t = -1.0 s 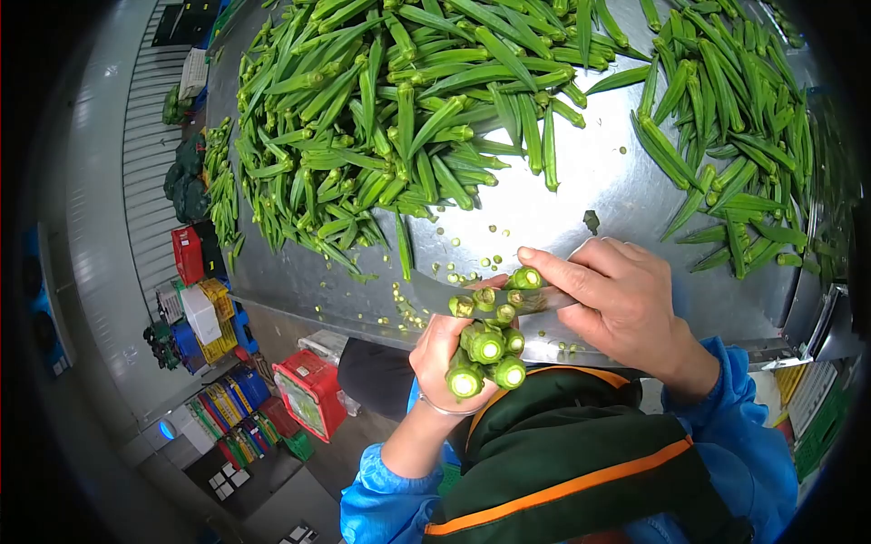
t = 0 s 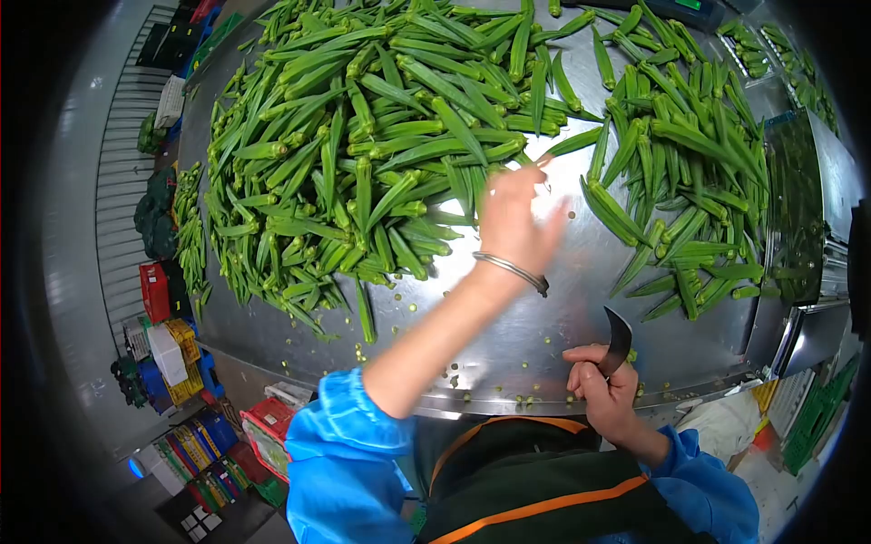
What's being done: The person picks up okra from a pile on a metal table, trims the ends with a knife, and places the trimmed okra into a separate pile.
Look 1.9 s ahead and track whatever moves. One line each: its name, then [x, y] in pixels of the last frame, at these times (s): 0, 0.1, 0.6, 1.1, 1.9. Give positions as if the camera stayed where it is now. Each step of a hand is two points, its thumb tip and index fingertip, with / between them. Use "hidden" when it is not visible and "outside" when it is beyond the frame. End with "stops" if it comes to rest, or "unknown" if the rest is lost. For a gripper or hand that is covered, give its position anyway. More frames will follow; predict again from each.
curved knife: [616, 343] [600, 338] [590, 285] [441, 382] [498, 345]
green okra pod: [459, 129] [456, 122] [447, 238] [471, 365] [372, 248]
left hand: [562, 204]/[542, 157] [488, 137]/[452, 110] [446, 259]/[445, 219] [474, 395]/[460, 360] [368, 256]/[359, 226]
right hand: [587, 366]/[568, 357] [578, 362]/[561, 354] [565, 327]/[551, 320] [515, 376]/[483, 346] [506, 364]/[498, 347]

